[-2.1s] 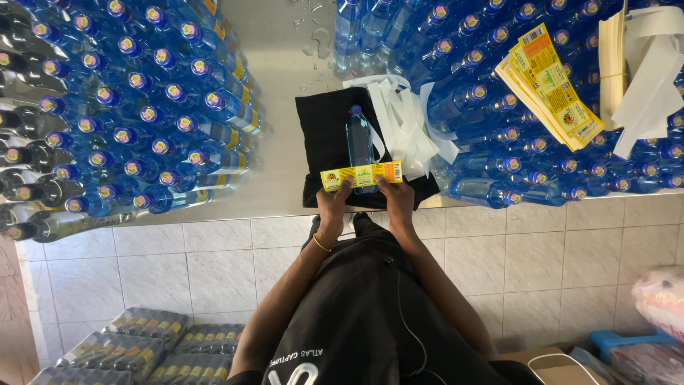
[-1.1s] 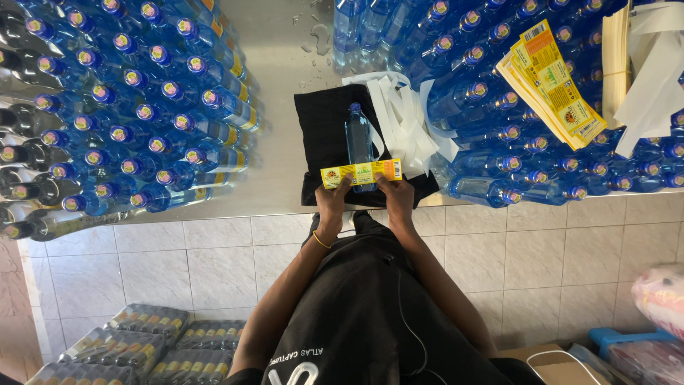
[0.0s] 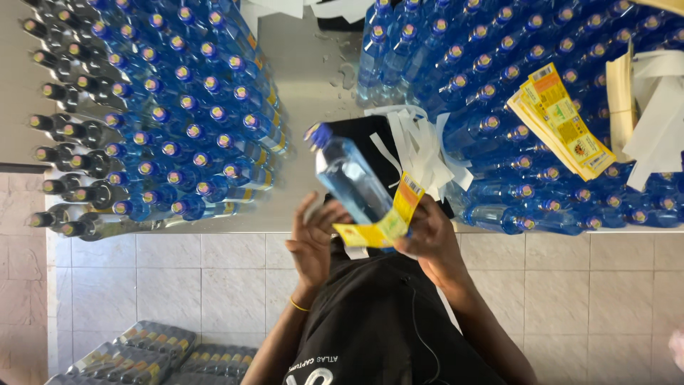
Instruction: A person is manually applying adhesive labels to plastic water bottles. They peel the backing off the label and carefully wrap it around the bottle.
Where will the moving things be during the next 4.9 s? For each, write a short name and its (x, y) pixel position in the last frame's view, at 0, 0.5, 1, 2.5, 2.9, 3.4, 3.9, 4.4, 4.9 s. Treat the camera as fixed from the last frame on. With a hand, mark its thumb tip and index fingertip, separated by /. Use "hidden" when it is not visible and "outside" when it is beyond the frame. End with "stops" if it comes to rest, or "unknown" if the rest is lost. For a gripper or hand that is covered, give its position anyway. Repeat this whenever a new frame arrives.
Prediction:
blue plastic water bottle: (358, 187) (351, 203) (349, 192) (389, 158) (396, 161) (346, 174) (275, 165) (273, 159) (273, 159)
yellow adhesive label: (385, 229) (388, 251) (375, 228) (389, 210) (391, 209) (344, 206) (311, 184) (283, 166) (283, 166)
yellow adhesive label: (568, 120) (568, 120) (568, 120) (568, 120) (568, 120) (568, 120) (568, 120) (568, 120) (550, 103)
left hand: (284, 246)/(312, 194) (351, 192)/(350, 143) (346, 159)/(334, 137) (377, 205)/(372, 164) (402, 219)/(367, 160) (343, 202)/(334, 174) (292, 228)/(285, 210) (397, 182)/(397, 172) (469, 150)/(477, 120)
right hand: (393, 247)/(404, 200) (396, 221)/(388, 167) (370, 246)/(378, 195) (394, 229)/(394, 170) (395, 222)/(394, 175) (346, 226)/(352, 175) (277, 172)/(286, 151) (456, 160)/(463, 147) (563, 122)/(578, 115)

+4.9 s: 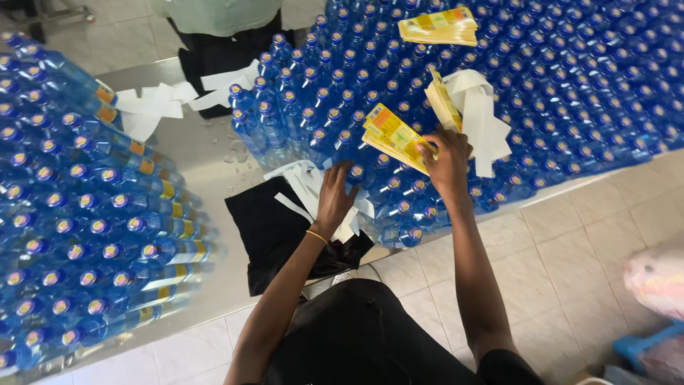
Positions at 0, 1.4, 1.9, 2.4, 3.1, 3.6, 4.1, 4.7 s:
blue plastic water bottle: (356, 187) (266, 241) stops
yellow adhesive label: (401, 135) (280, 231) (272, 242) (275, 252) (295, 252) (289, 240) (292, 255) (296, 245)
left hand: (360, 187)/(354, 163) (257, 230)/(264, 230) (264, 248)/(269, 247) (265, 248)/(275, 246) (273, 251)/(280, 246) (239, 239)/(245, 235) (288, 243)/(287, 232) (285, 244)/(291, 242)
right hand: (416, 147)/(424, 139) (308, 254)/(301, 250) (272, 256)/(267, 235) (272, 263)/(272, 243) (281, 259)/(278, 234) (323, 251)/(327, 222) (308, 245)/(308, 220) (287, 251)/(285, 227)

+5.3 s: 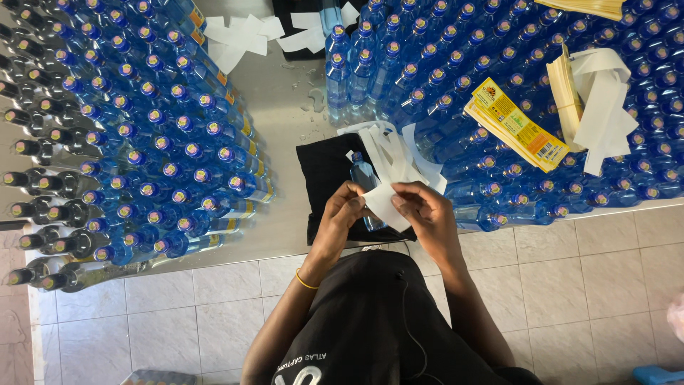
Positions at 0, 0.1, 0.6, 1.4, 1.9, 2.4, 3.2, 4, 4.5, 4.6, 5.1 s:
yellow adhesive label: (386, 205) (385, 210) (378, 220) (387, 224) (388, 225) (370, 192) (384, 206) (365, 194) (342, 191) (328, 192) (318, 194)
white label backing strip: hidden hidden hidden hidden hidden (392, 192) (402, 199) (391, 202) (408, 184) (416, 179) hidden
left hand: (362, 198)/(369, 199) (358, 197)/(364, 197) (377, 199)/(372, 178) (391, 212)/(395, 201) (386, 206)/(390, 202) (353, 194)/(366, 196) (375, 194)/(376, 194) (387, 192)/(392, 192) (303, 192)/(312, 188) (276, 198)/(283, 191) (298, 193)/(303, 190)
right hand: (392, 200)/(392, 188) (391, 203)/(391, 195) (393, 203)/(392, 200) (399, 205)/(396, 205) (394, 210)/(391, 209) (411, 206)/(411, 208) (400, 188)/(401, 184) (397, 197)/(384, 189) (444, 172)/(435, 174) (454, 173)/(457, 168) (343, 220)/(355, 186)

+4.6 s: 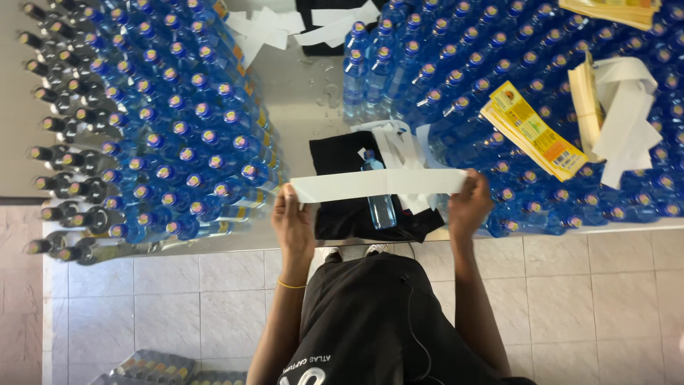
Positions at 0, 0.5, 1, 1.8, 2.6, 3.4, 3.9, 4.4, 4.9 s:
yellow adhesive label: (339, 187) (329, 188) (370, 212) (373, 208) (385, 210) stops
left hand: (287, 189)/(295, 184) (309, 186)/(314, 183) (360, 203)/(343, 173) (367, 215)/(361, 216) (378, 213)/(368, 220) stops
right hand: (466, 177)/(470, 172) (352, 216)/(365, 183) (379, 217)/(373, 208) (398, 216)/(398, 214) (389, 211)/(395, 215) (394, 212)/(397, 210) (395, 211)/(398, 211) (395, 212)/(397, 213) (381, 220)/(404, 203)

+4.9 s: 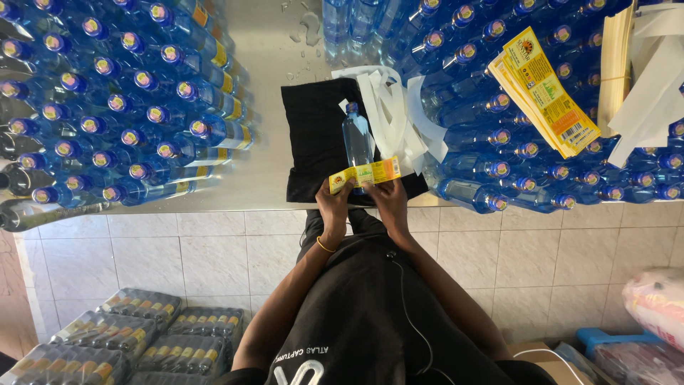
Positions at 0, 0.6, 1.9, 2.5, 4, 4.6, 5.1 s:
blue plastic water bottle: (359, 147) (326, 181) (315, 181) (345, 153) (225, 182) (199, 177) (199, 177)
yellow adhesive label: (364, 174) (347, 219) (331, 225) (350, 202) hidden (222, 172) (222, 172)
left hand: (356, 178)/(346, 181) (270, 202)/(295, 167) (308, 150)/(306, 111) (322, 167)/(353, 146) (258, 186)/(235, 173) (257, 189)/(223, 190) (376, 121)/(357, 124)
right hand: (360, 185)/(387, 165) (365, 231)/(367, 189) (340, 199)/(326, 153) (343, 150)/(351, 119) (209, 202)/(233, 167) (378, 157)/(411, 138) (378, 131)/(407, 104)

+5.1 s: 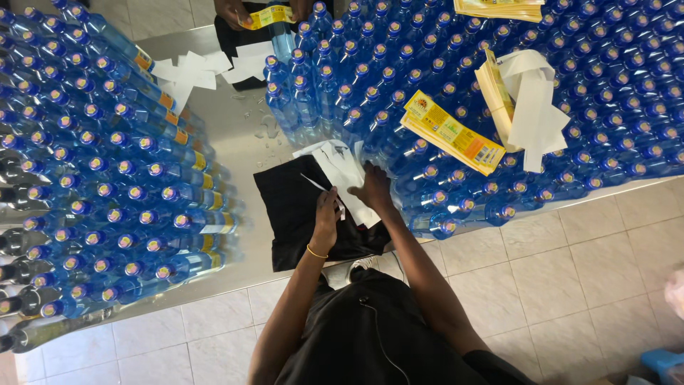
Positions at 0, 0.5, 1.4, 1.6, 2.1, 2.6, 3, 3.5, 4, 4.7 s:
bunch of white backing strips: (346, 180) (321, 179) (297, 210) (288, 212) (306, 214) (272, 232) (310, 195) (335, 186) (389, 195) (425, 184)
bunch of wide white backing strips: (535, 107) (535, 107) (535, 107) (535, 107) (535, 107) (535, 107) (535, 107) (535, 107) (514, 107) (547, 81)
curved white backing strip: (384, 177) (384, 177) (398, 192) (390, 177) (325, 171) hidden hidden hidden hidden hidden
thin white backing strip: hidden hidden (319, 145) (319, 145) (319, 145) (297, 162) (357, 190) hidden hidden hidden
left hand: (337, 183)/(326, 189) (339, 200)/(339, 200) (295, 195)/(300, 201) (284, 199)/(293, 206) (312, 211)/(323, 204) (273, 226)/(286, 217) (317, 194)/(325, 198) (351, 196)/(357, 205) (401, 189)/(399, 190) (438, 178)/(431, 178)
right hand: (347, 191)/(366, 164) (342, 206)/(338, 197) (372, 190)/(368, 174) (379, 184)/(379, 177) (356, 185)/(355, 183) (330, 152)/(328, 151) (330, 202)/(326, 184) (357, 230)/(350, 220) (504, 105)/(546, 75) (551, 80)/(547, 73)

